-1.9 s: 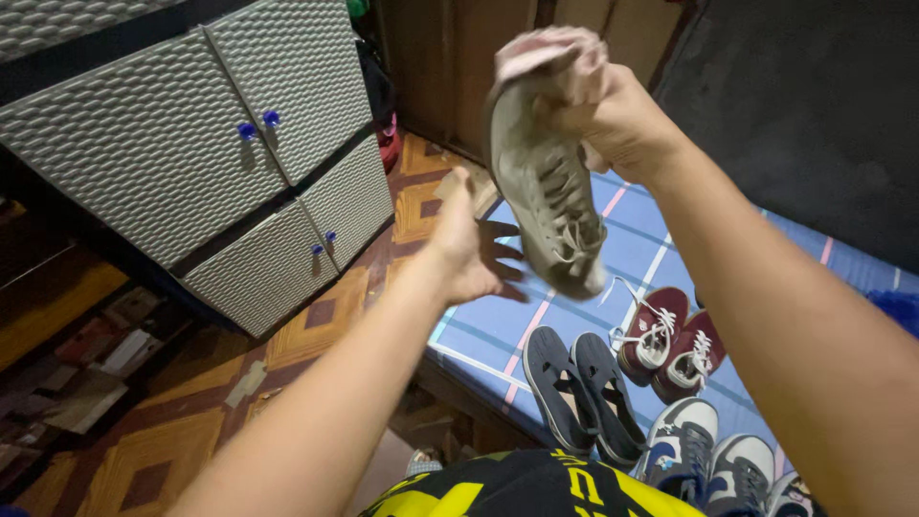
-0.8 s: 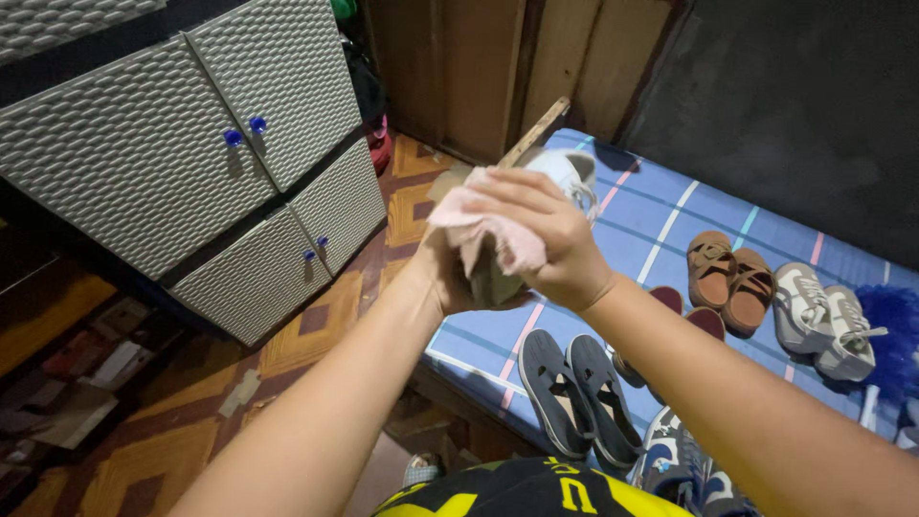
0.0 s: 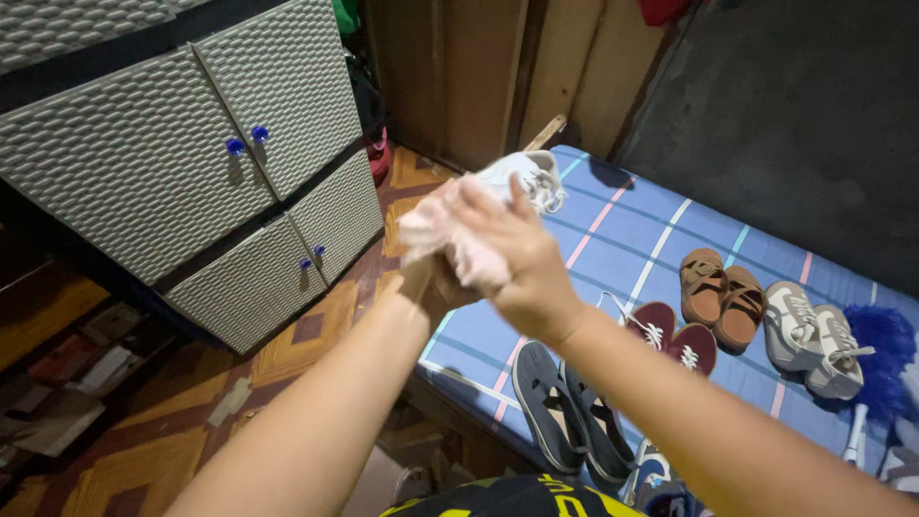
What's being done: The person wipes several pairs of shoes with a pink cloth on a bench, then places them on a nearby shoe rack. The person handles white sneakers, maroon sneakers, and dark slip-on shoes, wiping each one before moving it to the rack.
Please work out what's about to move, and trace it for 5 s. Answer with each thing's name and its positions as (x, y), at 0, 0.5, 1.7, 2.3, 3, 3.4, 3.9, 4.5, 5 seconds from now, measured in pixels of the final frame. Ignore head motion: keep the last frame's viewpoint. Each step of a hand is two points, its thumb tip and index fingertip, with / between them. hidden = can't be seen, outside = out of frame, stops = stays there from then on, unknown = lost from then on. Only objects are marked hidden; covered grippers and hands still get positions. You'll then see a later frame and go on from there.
white sneaker with brown sole: (505, 201) (498, 241) (504, 226) (494, 266) (524, 263) (511, 276) (537, 286) (523, 295) (502, 284)
pink cloth: (452, 237) (475, 214) (590, 137) (499, 191) (561, 167) (540, 179) (575, 175) (553, 174) (519, 181)
left hand: (455, 183)/(500, 200) (463, 186)/(514, 206) (461, 184)/(513, 215) (481, 202)/(517, 240) (498, 223)/(522, 276) (488, 232)/(519, 282) (531, 257)/(543, 285) (526, 259)/(543, 280) (485, 227)/(524, 246)
right hand: (474, 258)/(448, 224) (496, 229)/(482, 178) (566, 178)/(555, 182) (498, 204)/(501, 193) (557, 180)/(563, 188) (538, 203)/(522, 191) (561, 183)/(562, 200) (542, 187)/(554, 208) (519, 205)/(518, 169)

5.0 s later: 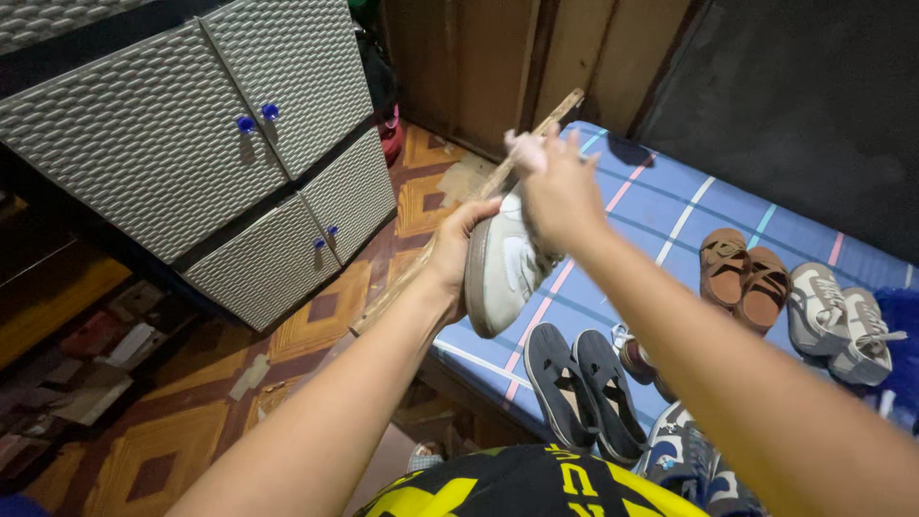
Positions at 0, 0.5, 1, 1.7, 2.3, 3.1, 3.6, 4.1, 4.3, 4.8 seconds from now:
white sneaker with brown sole: (508, 258) (530, 249) (525, 264) (514, 281) (518, 280) (543, 232) (528, 261) (531, 268) (574, 292) (553, 293)
pink cloth: (527, 151) (556, 133) (559, 142) (522, 191) (538, 160) (575, 162) (543, 197) (546, 207) (589, 246) (579, 221)
left hand: (491, 199)/(532, 219) (520, 208)/(550, 234) (534, 233)/(554, 265) (520, 237)/(546, 260) (524, 250)/(544, 271) (501, 173)/(541, 198) (538, 196)/(579, 218) (535, 215)/(579, 231) (544, 236)/(587, 255) (541, 260)/(580, 271)
right hand: (526, 176)/(526, 138) (556, 145)/(567, 150) (553, 158)/(559, 164) (512, 197)/(505, 176) (547, 199)/(536, 177) (532, 228)/(558, 153) (528, 191)/(555, 211) (541, 216)/(552, 226) (555, 190)/(561, 226) (578, 236)/(579, 237)

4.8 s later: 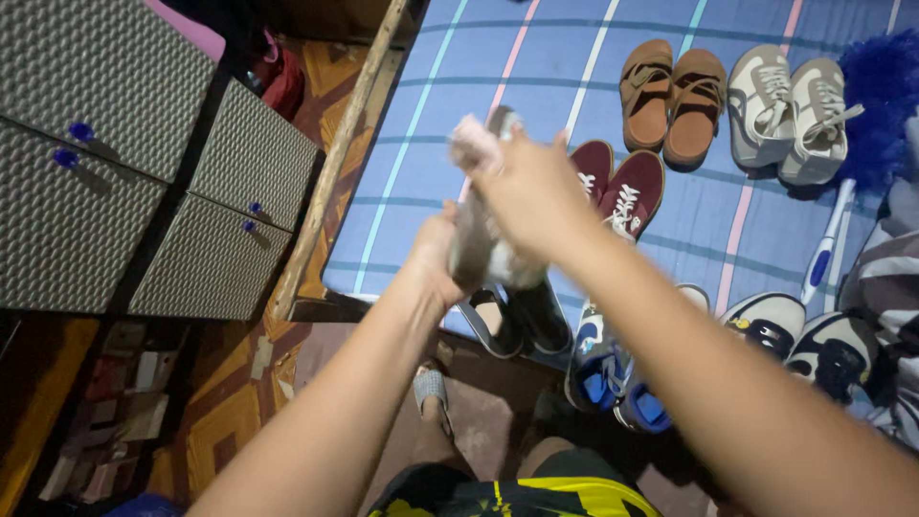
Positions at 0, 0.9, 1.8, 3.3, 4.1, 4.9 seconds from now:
white sneaker with brown sole: (485, 230) (519, 217) (463, 220) (417, 245) (419, 277) (407, 215)
pink cloth: (477, 146) (547, 79) (443, 158) (501, 77) (394, 148) (508, 166)
left hand: (461, 196)/(508, 195) (480, 205)/(523, 211) (457, 175)/(491, 179) (415, 231)/(470, 196) (421, 271)/(454, 253) (401, 226)/(437, 239)
right hand: (479, 170)/(486, 165) (533, 93)/(532, 88) (442, 181)/(424, 166) (471, 71)/(454, 56) (400, 186)/(385, 162) (477, 96)/(492, 148)

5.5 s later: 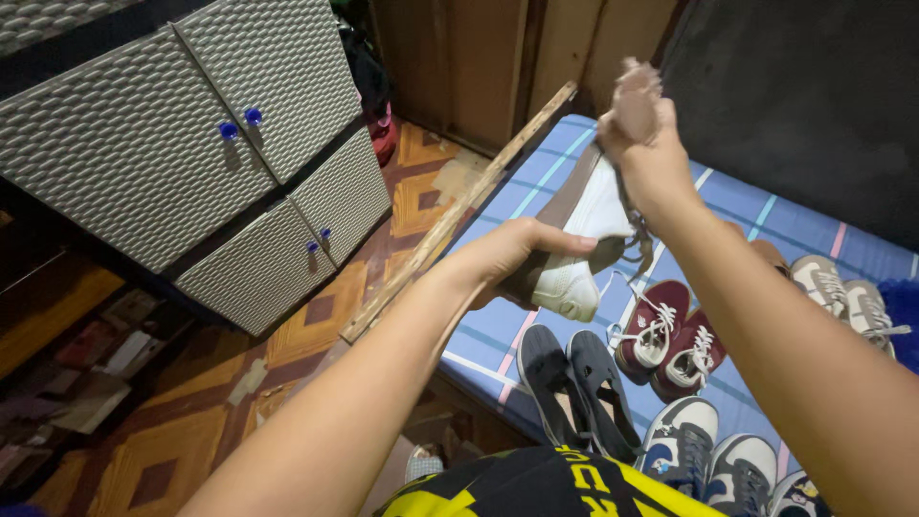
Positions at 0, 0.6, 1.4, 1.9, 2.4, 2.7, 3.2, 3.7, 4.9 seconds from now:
white sneaker with brown sole: (586, 233) (570, 245) (566, 245) (569, 242) (566, 248) (558, 257) (572, 254) (560, 256) (591, 241)
pink cloth: (636, 101) (607, 141) (596, 160) (601, 183) (624, 186) (635, 181) (583, 181) (560, 192) (621, 131)
left hand: (588, 247)/(584, 268) (570, 241)/(570, 262) (571, 237)/(572, 260) (567, 246)/(573, 265) (566, 251)/(575, 265) (571, 259)/(574, 271) (576, 262)/(583, 271) (573, 259)/(578, 270) (592, 265)/(586, 281)
right hand: (598, 133)/(624, 111) (626, 176)/(609, 136) (602, 163)/(616, 149) (662, 162)/(655, 179) (710, 165)/(691, 156) (695, 112)/(701, 99) (593, 194)/(587, 164) (559, 212)/(547, 195) (622, 122)/(611, 122)

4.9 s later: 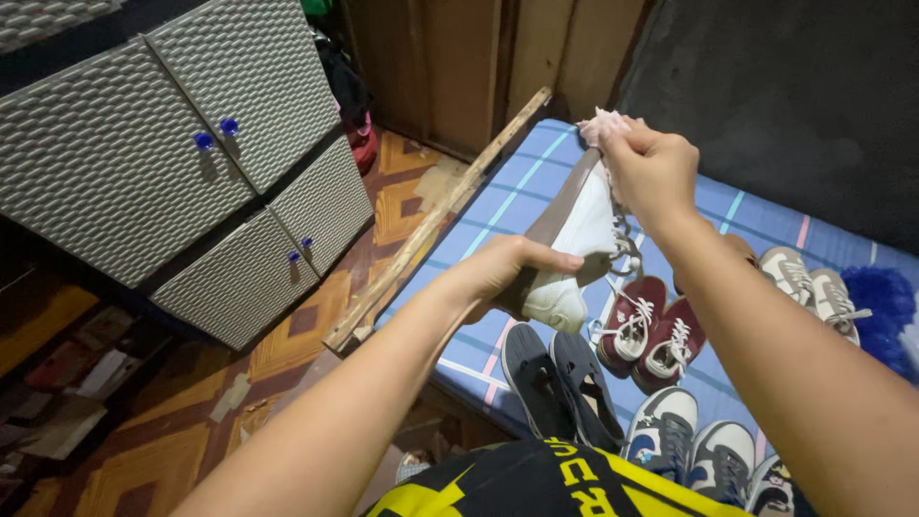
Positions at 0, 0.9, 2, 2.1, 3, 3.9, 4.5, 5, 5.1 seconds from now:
white sneaker with brown sole: (577, 241) (573, 241) (589, 236) (607, 242) (568, 233) (537, 236) (514, 199) (541, 206) (536, 202)
pink cloth: (603, 132) (590, 171) (630, 130) (669, 133) (571, 177) (562, 139) (603, 225) (582, 225) (583, 220)
left hand: (578, 264)/(574, 280) (582, 264)/(581, 270) (549, 206)/(608, 235) (560, 214)/(614, 248) (536, 206)/(570, 232) (515, 207)/(546, 237) (488, 188)/(519, 204) (532, 207)/(545, 232) (530, 204)/(546, 226)
right hand: (603, 124)/(593, 124) (587, 202)/(578, 186) (641, 139)/(635, 137) (655, 126)/(643, 124) (571, 201)/(566, 168) (565, 151)/(559, 134) (608, 190)/(588, 190) (569, 188)/(566, 196) (580, 194)/(568, 195)

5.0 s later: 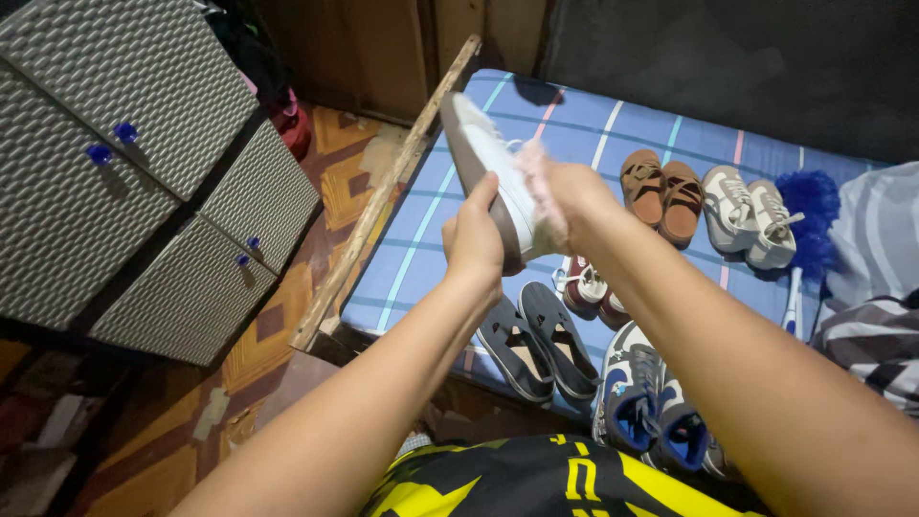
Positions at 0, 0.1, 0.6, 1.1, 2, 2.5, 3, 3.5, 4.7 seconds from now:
white sneaker with brown sole: (495, 175) (490, 171) (498, 179) (504, 222) (420, 235) (389, 236) (369, 252) (340, 269) (376, 202)
pink cloth: (540, 187) (541, 182) (543, 148) (476, 144) (496, 180) (487, 198) (432, 216) (399, 227) (391, 260)
left hand: (487, 178)/(505, 201) (484, 175)/(504, 195) (470, 165)/(523, 184) (465, 151)/(487, 169) (306, 225)/(349, 206) (246, 236)/(257, 234) (322, 287)/(299, 256) (291, 220)/(292, 222) (324, 194)/(353, 217)
right hand: (520, 151)/(519, 160) (533, 156)/(521, 159) (557, 126)/(534, 118) (479, 128)/(490, 148) (475, 161)/(476, 186) (459, 199)/(463, 197) (398, 220)/(423, 218) (378, 263)/(385, 245) (432, 181)/(408, 217)

